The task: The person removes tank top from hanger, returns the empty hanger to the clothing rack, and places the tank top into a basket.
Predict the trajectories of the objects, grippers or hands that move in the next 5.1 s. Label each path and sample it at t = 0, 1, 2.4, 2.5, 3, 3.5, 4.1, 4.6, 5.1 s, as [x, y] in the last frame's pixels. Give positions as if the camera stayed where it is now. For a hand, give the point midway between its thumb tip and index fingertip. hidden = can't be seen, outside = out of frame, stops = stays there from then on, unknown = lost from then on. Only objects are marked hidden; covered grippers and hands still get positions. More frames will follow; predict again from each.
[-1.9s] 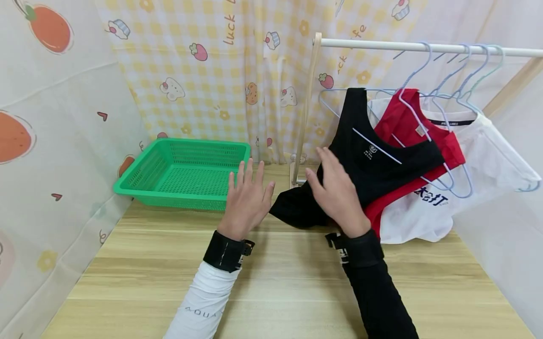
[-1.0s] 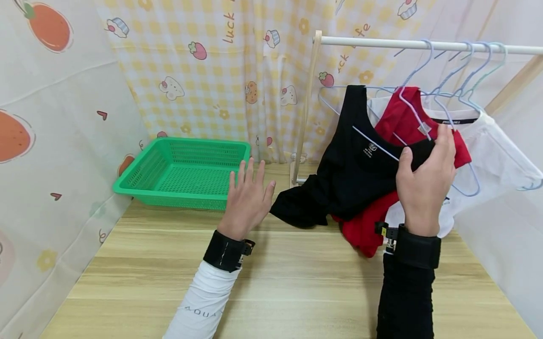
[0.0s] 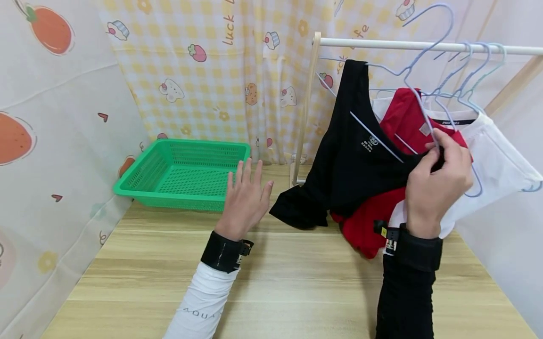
black tank top: [352, 168] [331, 193] [303, 218] [301, 217] [295, 209] [290, 215] [285, 229] [280, 235] [280, 235]
blue wire hanger: [395, 113] [337, 150] [304, 188] [307, 186] [321, 176] [328, 151] [379, 144] [379, 144] [356, 109]
left hand: [263, 170] [241, 143] [266, 172] [261, 169] [224, 156] [211, 155] [232, 173] [235, 176] [239, 177]
right hand: [437, 134] [408, 150] [310, 171] [315, 169] [340, 158] [359, 149] [412, 136] [404, 135] [363, 88]

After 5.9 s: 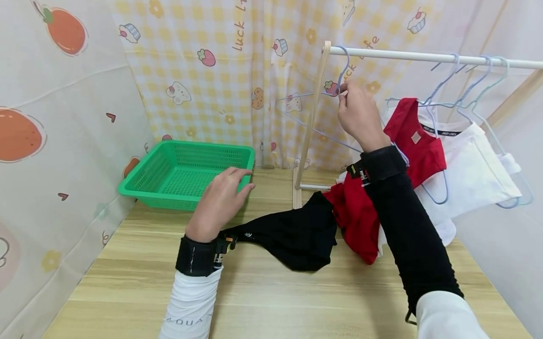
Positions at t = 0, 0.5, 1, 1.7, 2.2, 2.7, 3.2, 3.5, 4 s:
black tank top: [293, 235] [293, 235] [293, 235] [293, 235] [303, 245] [306, 248] [306, 237] [305, 211] [266, 138]
left hand: [249, 180] [257, 182] [276, 188] [311, 213] [317, 227] [312, 238] [307, 229] [308, 203] [260, 116]
right hand: [339, 89] [341, 90] [331, 122] [335, 155] [343, 155] stops

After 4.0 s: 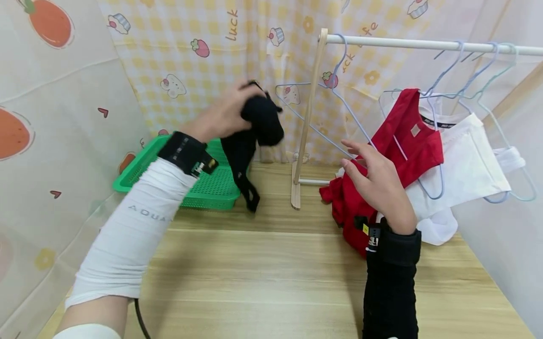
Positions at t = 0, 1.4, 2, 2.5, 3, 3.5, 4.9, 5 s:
black tank top: [252, 135] [178, 164] [186, 173] stops
red tank top: [399, 158] [399, 158] [399, 158] [399, 158] [399, 158] [399, 158] [393, 172] [397, 175]
blue wire hanger: [419, 126] [419, 126] [419, 126] [419, 126] [419, 126] [419, 126] [431, 119] [439, 126]
left hand: [254, 110] [164, 154] [170, 156] [209, 113] [247, 139] [254, 157] [246, 162] [245, 163]
right hand: [341, 152] [340, 153] [341, 153] [343, 153] [353, 149] [396, 131] [463, 137] [478, 143]

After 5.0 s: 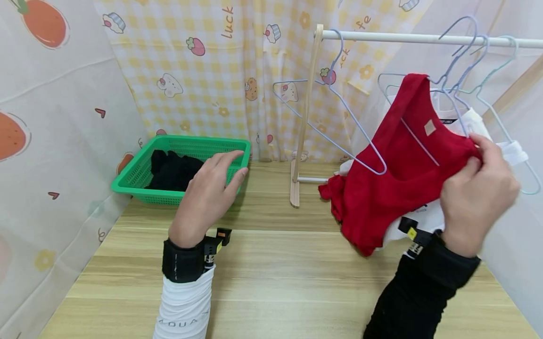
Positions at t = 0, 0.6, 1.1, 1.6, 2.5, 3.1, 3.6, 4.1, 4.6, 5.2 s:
red tank top: [395, 172] [385, 212] [379, 217] [341, 197] [285, 213] [290, 228] [289, 214] [291, 212] [292, 214] [287, 233]
blue wire hanger: [437, 122] [396, 186] [371, 195] [307, 168] [255, 171] [288, 188] [309, 178] [317, 174] [318, 156] [404, 111]
left hand: [241, 161] [243, 163] [251, 166] [271, 167] [216, 144] [269, 165] [230, 150] [206, 145] [221, 150] [242, 165]
right hand: [477, 139] [486, 189] [451, 188] [388, 164] [325, 160] [293, 167] [324, 158] [343, 153] [356, 146] [457, 141]

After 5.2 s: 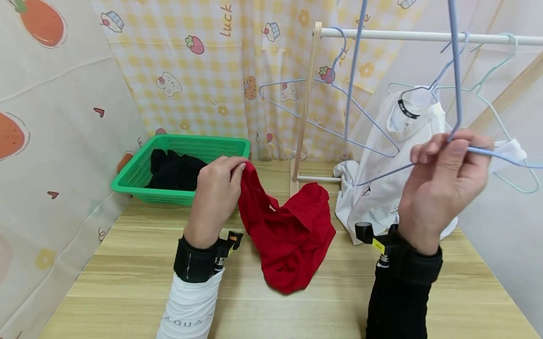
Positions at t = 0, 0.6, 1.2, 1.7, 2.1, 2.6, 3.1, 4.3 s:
blue wire hanger: [403, 108] [449, 127] [406, 136] [388, 135] [381, 105] [356, 99] [346, 108] [341, 109]
left hand: [242, 163] [245, 165] [246, 169] [242, 169] [242, 169] [243, 170] [242, 170] [275, 182]
right hand: [455, 137] [501, 138] [428, 130] [399, 124] [388, 75] [358, 63] [352, 75] [333, 147]

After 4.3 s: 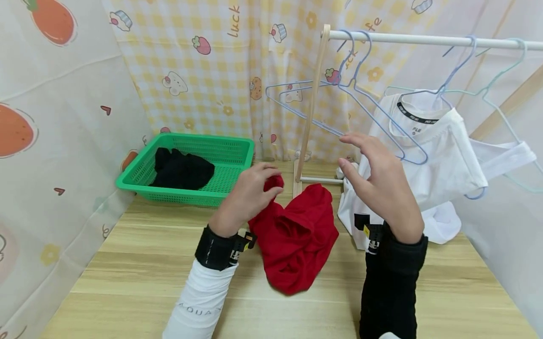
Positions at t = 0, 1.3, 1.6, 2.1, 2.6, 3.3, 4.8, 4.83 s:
red tank top: [293, 235] [304, 234] [301, 229] [302, 209] [251, 154] [209, 158] [207, 167] [207, 167]
left hand: [280, 183] [309, 232] [305, 224] [297, 198] [238, 143] [193, 151] [250, 152] [252, 152]
right hand: [340, 148] [347, 151] [346, 152] [348, 151] [352, 150] [347, 152] [421, 129] [432, 129]

